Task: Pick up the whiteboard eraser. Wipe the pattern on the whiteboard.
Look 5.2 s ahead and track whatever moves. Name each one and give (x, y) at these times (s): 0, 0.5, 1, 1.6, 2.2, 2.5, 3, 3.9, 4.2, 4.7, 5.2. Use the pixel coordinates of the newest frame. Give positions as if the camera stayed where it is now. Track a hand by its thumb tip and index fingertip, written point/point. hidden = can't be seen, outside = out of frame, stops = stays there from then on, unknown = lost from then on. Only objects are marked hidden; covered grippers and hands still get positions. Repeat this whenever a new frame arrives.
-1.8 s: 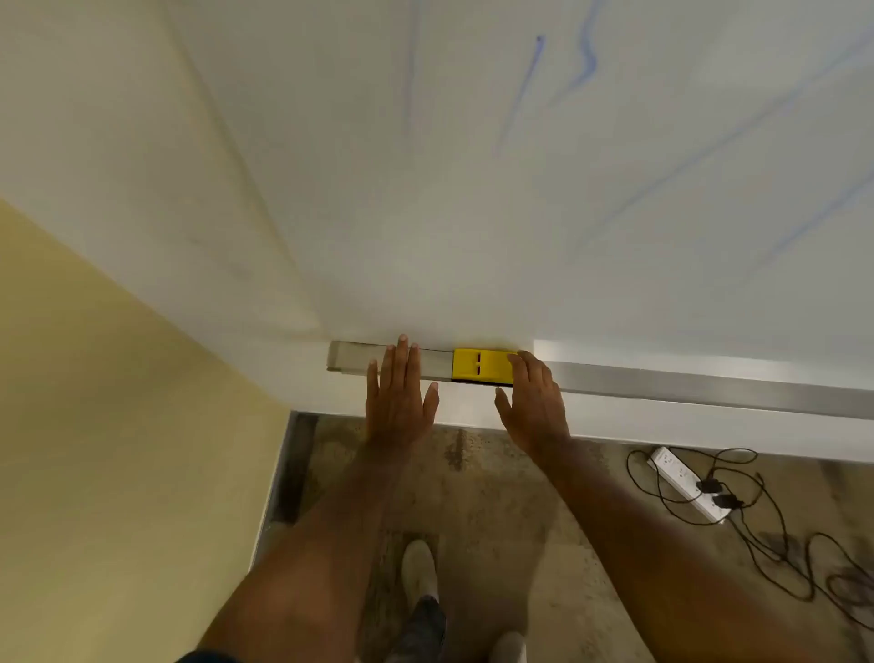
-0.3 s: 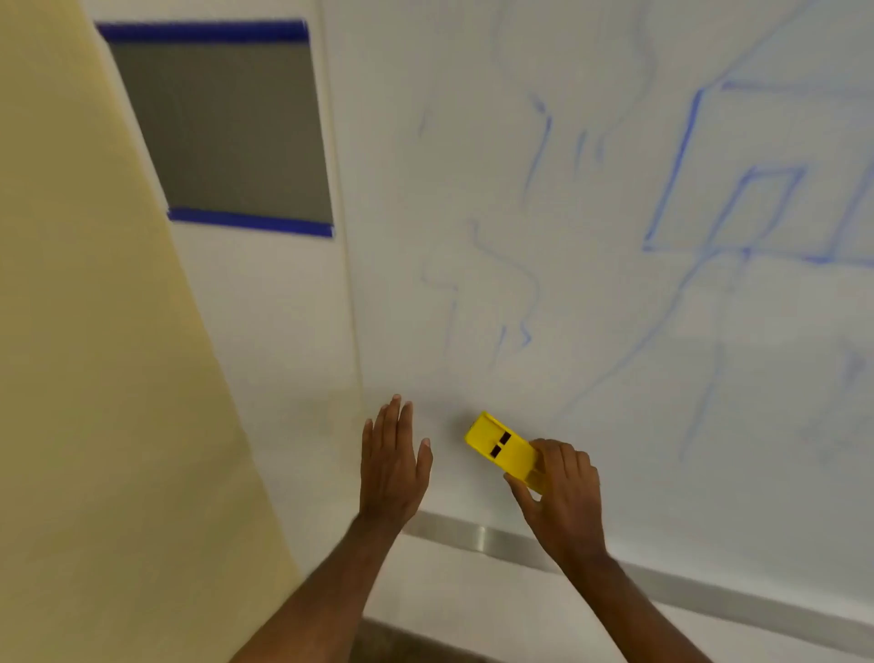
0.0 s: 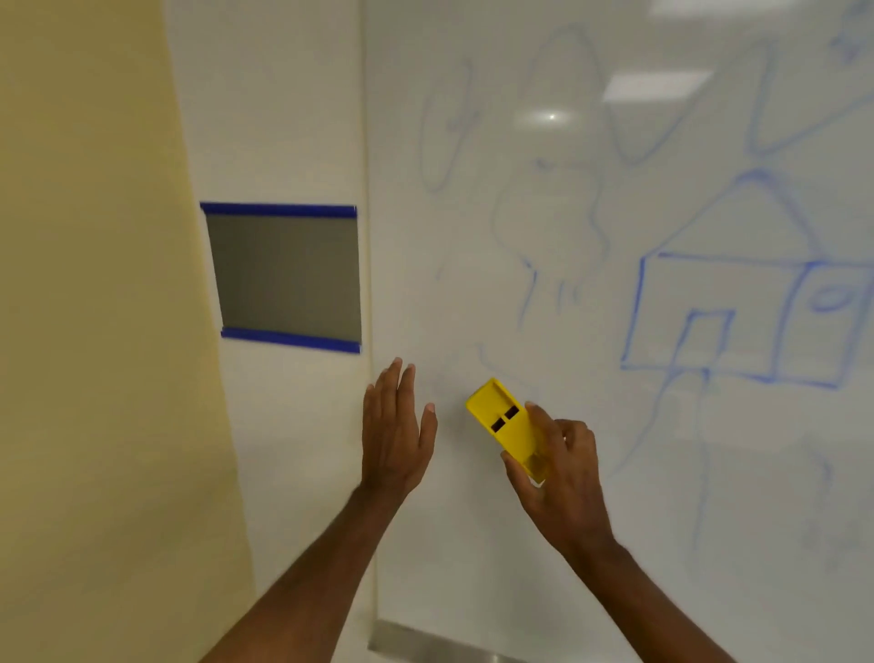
yellow whiteboard eraser: (511, 428) (496, 194) (490, 132) (449, 85) (478, 68) (454, 280) (544, 95) (547, 119) outside outside (549, 98)
left hand: (428, 407)/(411, 373) (406, 238)/(388, 201) (401, 208)/(382, 167) (398, 214)/(381, 172) (395, 213)/(380, 172) (395, 211)/(381, 170) (438, 154)/(427, 103) (468, 123)/(453, 68) stops
right hand: (509, 462)/(534, 407) (498, 214)/(522, 155) (499, 178)/(491, 134) (467, 125)/(462, 84) (494, 109)/(490, 66) (483, 306)/(459, 275) (561, 140)/(558, 98) (571, 149)/(564, 105) (651, 1)/outside (650, 37)/outside (573, 140)/(563, 99)

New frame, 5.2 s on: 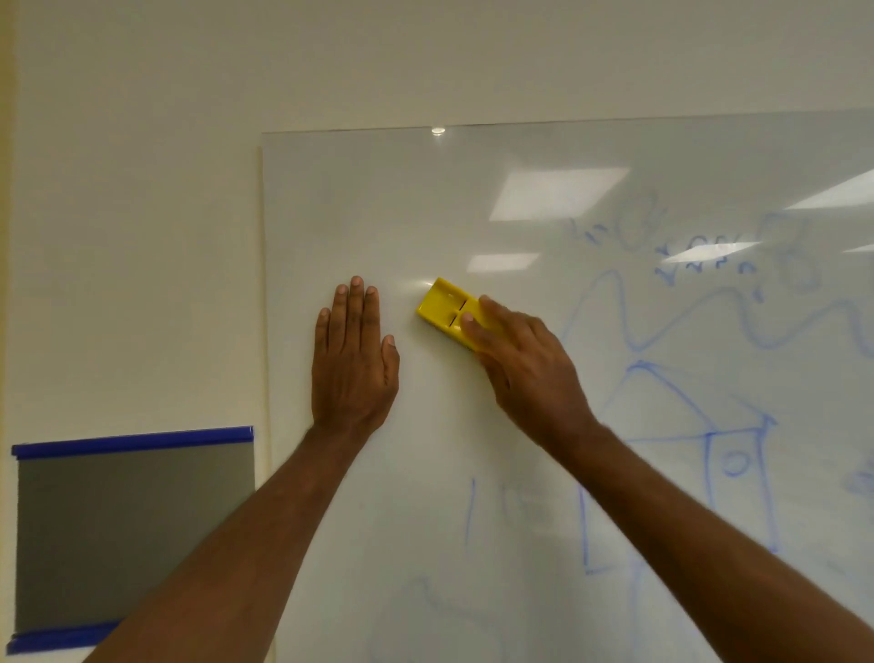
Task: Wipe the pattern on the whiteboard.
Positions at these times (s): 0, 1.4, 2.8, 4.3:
yellow whiteboard eraser: (456, 314) (540, 294) (697, 177) (503, 403)
left hand: (380, 337)/(359, 292) (432, 299)/(410, 253) (524, 271)/(509, 225) (406, 420)/(395, 368)
right hand: (487, 349)/(471, 317) (568, 326)/(553, 292) (705, 209)/(715, 168) (522, 465)/(513, 424)

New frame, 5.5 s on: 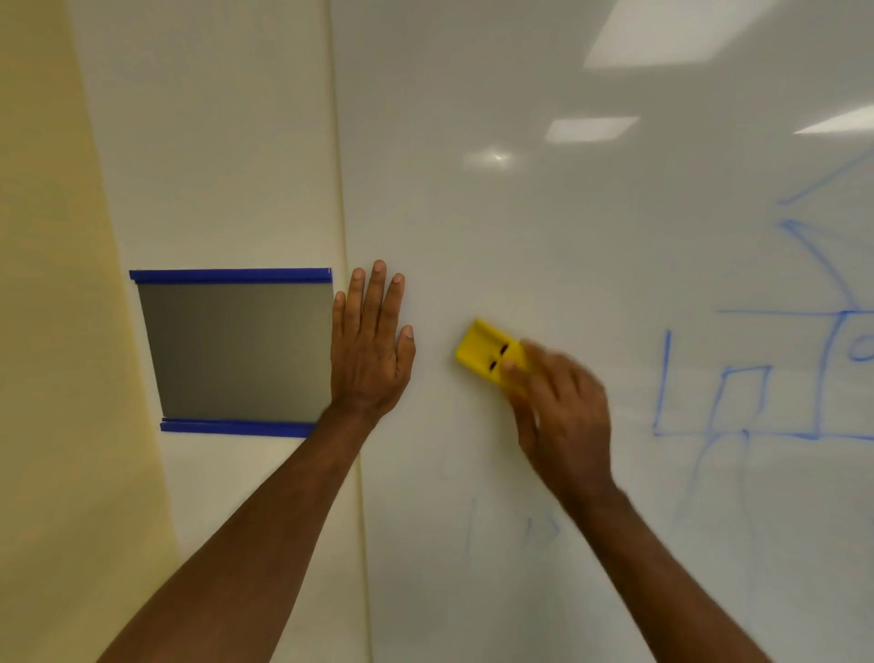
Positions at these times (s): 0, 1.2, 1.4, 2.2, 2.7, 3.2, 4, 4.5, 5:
yellow whiteboard eraser: (497, 358) (498, 620) (550, 491) (511, 424) (449, 653) (515, 537) (599, 596) (768, 487) (745, 655)
left hand: (400, 324)/(388, 274) (417, 404)/(395, 360) (430, 421)/(407, 377) (404, 404)/(381, 364) (399, 409)/(377, 369) (425, 422)/(397, 382) (558, 429)/(534, 386) (592, 464)/(554, 426) (597, 482)/(567, 439)
right hand: (517, 386)/(511, 360) (544, 635)/(509, 604) (586, 508)/(580, 472) (520, 456)/(532, 417) outside/(453, 647) (536, 589)/(525, 550) (643, 636)/(625, 600) (791, 518)/(808, 477) outside/(767, 624)

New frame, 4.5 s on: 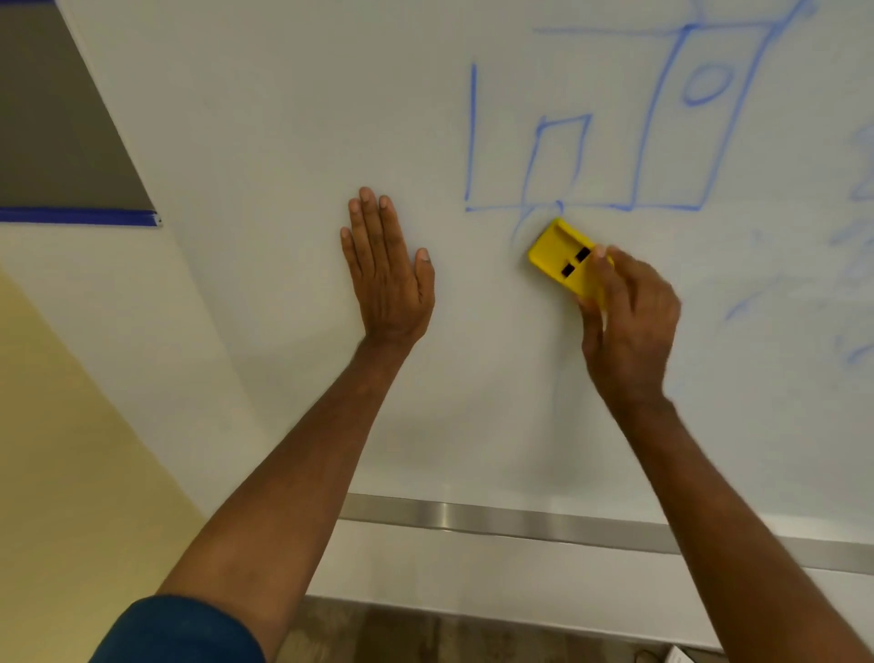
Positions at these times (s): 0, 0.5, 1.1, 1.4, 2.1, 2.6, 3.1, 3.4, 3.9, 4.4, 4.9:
yellow whiteboard eraser: (574, 262) (541, 408) (510, 318) (592, 83) (507, 47) (532, 46) (502, 218) (621, 125) (627, 197) (586, 205) outside
left hand: (409, 246)/(372, 205) (418, 265)/(382, 219) (419, 250)/(386, 200) (414, 149)/(378, 85) (404, 161)/(384, 97) (403, 162)/(385, 101) (410, 163)/(386, 99) (415, 165)/(386, 100) (478, 187)/(457, 117) (512, 94)/(486, 9) (525, 8)/outside
right hand: (588, 292)/(608, 250) (581, 416)/(562, 385) (533, 322)/(531, 286) (595, 132)/(643, 68) (514, 129)/(542, 68) (538, 115)/(577, 39) (533, 244)/(552, 197) (609, 185)/(666, 129) (642, 233)/(682, 185) (600, 247)/(623, 200) (659, 58)/outside

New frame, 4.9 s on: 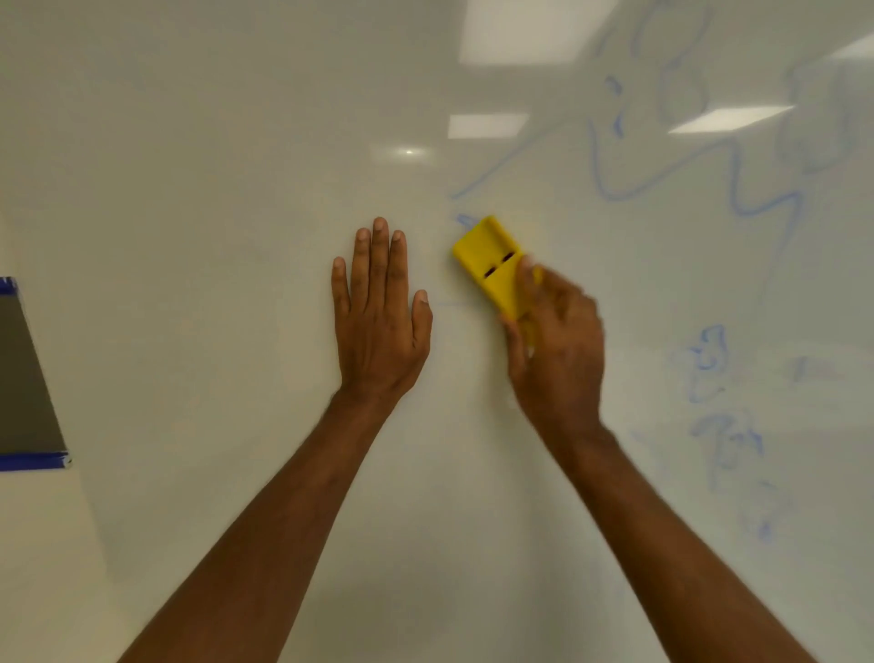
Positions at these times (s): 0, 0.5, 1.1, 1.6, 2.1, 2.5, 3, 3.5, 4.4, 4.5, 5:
yellow whiteboard eraser: (498, 268) (519, 202) (505, 213) (419, 370) (516, 221) (652, 114) (641, 103) (574, 105) (793, 111) (756, 156) (738, 228)
left hand: (408, 292)/(384, 237) (387, 304)/(368, 249) (367, 317)/(353, 264) (339, 335)/(320, 286) (399, 292)/(369, 238) (441, 272)/(411, 213) (476, 230)/(449, 164) (512, 167)/(481, 96) (520, 242)/(499, 179) (522, 249)/(501, 189) (559, 249)/(535, 187)
right hand: (509, 325)/(532, 274) (522, 252)/(556, 194) (517, 260)/(544, 204) (446, 394)/(444, 347) (529, 273)/(556, 214) (648, 168)/(698, 97) (664, 146)/(691, 99) (593, 156)/(609, 100) (784, 172)/(823, 129) (751, 213)/(788, 171) (763, 269)/(781, 224)

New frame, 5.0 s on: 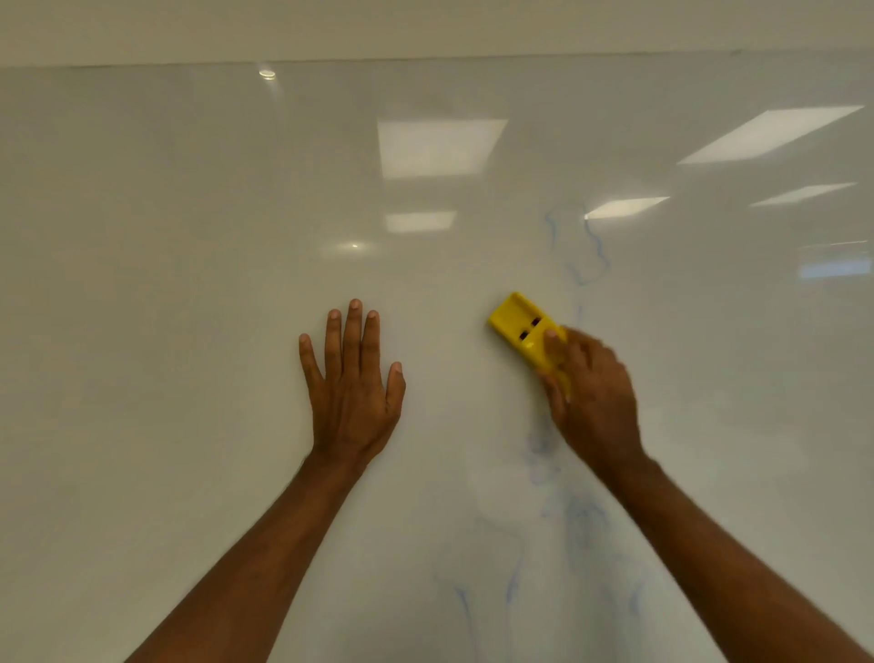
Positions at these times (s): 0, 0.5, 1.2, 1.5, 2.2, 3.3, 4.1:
yellow whiteboard eraser: (530, 332) (591, 206) (592, 193) (531, 491) (484, 567) (491, 457) (523, 541)
left hand: (388, 359)/(361, 311) (418, 318)/(390, 269) (436, 339)/(408, 293) (439, 371)/(417, 325) (389, 483)/(368, 439) (373, 531)/(354, 485) (402, 536)/(360, 500)
right hand: (552, 365)/(561, 327) (603, 240)/(620, 207) (597, 245)/(610, 208) (559, 524)/(551, 488) (523, 587)/(508, 555) (513, 493)/(524, 450) (543, 581)/(555, 537)

